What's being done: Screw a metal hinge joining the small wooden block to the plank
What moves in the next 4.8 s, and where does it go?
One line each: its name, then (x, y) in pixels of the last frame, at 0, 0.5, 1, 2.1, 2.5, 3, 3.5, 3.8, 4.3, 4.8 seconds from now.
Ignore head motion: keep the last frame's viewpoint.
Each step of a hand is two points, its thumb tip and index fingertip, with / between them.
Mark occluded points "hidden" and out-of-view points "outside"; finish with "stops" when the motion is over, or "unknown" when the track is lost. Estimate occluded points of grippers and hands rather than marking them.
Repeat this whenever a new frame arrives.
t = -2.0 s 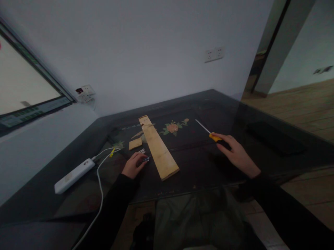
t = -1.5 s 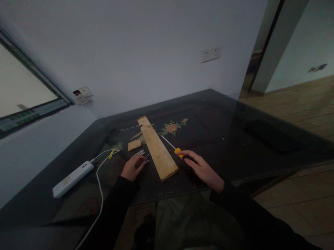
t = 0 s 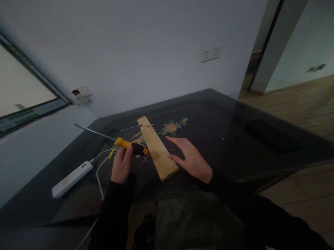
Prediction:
yellow and black screwdriver: (121, 142) (132, 135) stops
left hand: (133, 145)/(138, 143) (132, 137)/(129, 137) (133, 137)/(132, 135) (152, 137)/(155, 143) (205, 187)/(192, 191) (200, 177)/(188, 181) (201, 183)/(192, 185) stops
right hand: (168, 155)/(164, 139) (187, 144)/(184, 145) (186, 146)/(184, 148) (184, 147)/(187, 151) (181, 151)/(191, 156) (182, 150)/(191, 155) (183, 151)/(191, 156) stops

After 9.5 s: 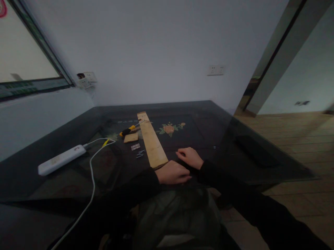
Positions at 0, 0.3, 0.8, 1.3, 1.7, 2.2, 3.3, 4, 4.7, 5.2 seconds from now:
left hand: (190, 178)/(182, 179) (189, 178)/(182, 179) (190, 178)/(182, 179) (190, 178)/(183, 179) (189, 178)/(182, 180) (189, 178)/(182, 179) (171, 151)/(167, 156) (126, 134)/(125, 129) (121, 135)/(118, 131) (122, 136)/(119, 132)
right hand: (176, 153)/(181, 159) (176, 153)/(181, 159) (176, 153)/(181, 159) (176, 153)/(180, 159) (176, 153)/(181, 159) (176, 153)/(181, 159) (176, 153)/(181, 159) (167, 150)/(165, 147) (143, 149)/(144, 142) (146, 149)/(145, 141)

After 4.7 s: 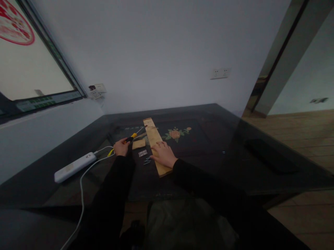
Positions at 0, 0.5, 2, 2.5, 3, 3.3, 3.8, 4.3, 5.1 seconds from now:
long wooden plank: (157, 145) (157, 145) (174, 145) (180, 147) (200, 146) (197, 147) (198, 147) (198, 147) (193, 149)
left hand: (129, 142)/(126, 138) (129, 143)/(127, 139) (155, 131)/(155, 128) unknown
right hand: (151, 156)/(152, 148) (153, 156)/(152, 147) (194, 179)/(188, 162) (193, 180)/(187, 168) (205, 181)/(202, 171) (202, 183)/(201, 174) (208, 170)/(207, 155) (205, 165)/(203, 153) (201, 169)/(196, 159)

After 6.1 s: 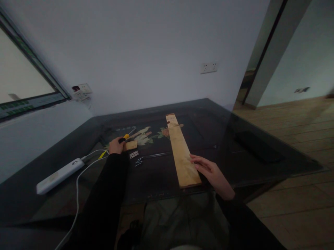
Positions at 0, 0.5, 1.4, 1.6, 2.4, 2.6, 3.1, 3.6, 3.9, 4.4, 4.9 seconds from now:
yellow and black screwdriver: (126, 138) (176, 126) (203, 134) (203, 134) (201, 137) stops
small wooden block: (131, 145) (131, 145) (131, 145) (131, 145) (131, 145) (131, 145) (131, 145) (131, 145) (131, 143) (161, 134) (164, 135)
left hand: (124, 141)/(123, 137) (169, 136)/(168, 128) (187, 150)/(190, 148) (188, 149)/(191, 151) (192, 158)/(194, 160) (193, 158)/(196, 156) (140, 138)/(141, 135) (134, 148)/(131, 142) (135, 145)/(129, 142) (164, 137)/(158, 132) (168, 138)/(162, 132)
right hand: (194, 166)/(190, 163) (173, 132)/(170, 128) (201, 137)/(202, 135) (202, 137)/(203, 135) (200, 139)/(201, 136) (197, 139)/(200, 134) (197, 138)/(198, 132) (192, 137)/(191, 133) (190, 138)/(189, 135) (189, 139)/(188, 137) (189, 140)/(188, 138)

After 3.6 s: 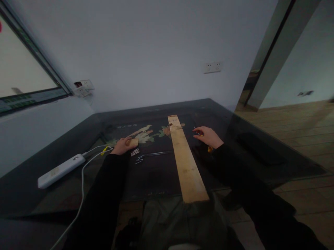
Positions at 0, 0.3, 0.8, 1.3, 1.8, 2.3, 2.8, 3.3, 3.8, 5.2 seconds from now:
small wooden block: (133, 142) (133, 140) (162, 132) (165, 134) (162, 134) stops
bunch of small screws: (139, 160) (139, 160) (139, 160) (139, 160) (139, 160) (136, 163) hidden hidden hidden (164, 164)
left hand: (135, 146)/(132, 139) (136, 142)/(130, 139) (166, 136)/(160, 130) (169, 136)/(163, 130) (138, 143)/(138, 141) (133, 152)/(132, 149) (133, 154)/(132, 152) (134, 154)/(133, 150) (136, 154)/(135, 151) (139, 157)/(140, 151)
right hand: (194, 136)/(193, 132) (192, 137)/(191, 135) (191, 139)/(190, 137) (191, 140)/(190, 138) (169, 151)/(166, 148) (137, 164)/(133, 162) (135, 161)/(133, 162) (138, 159)/(137, 161) (157, 167)/(155, 169) (168, 150)/(168, 151)

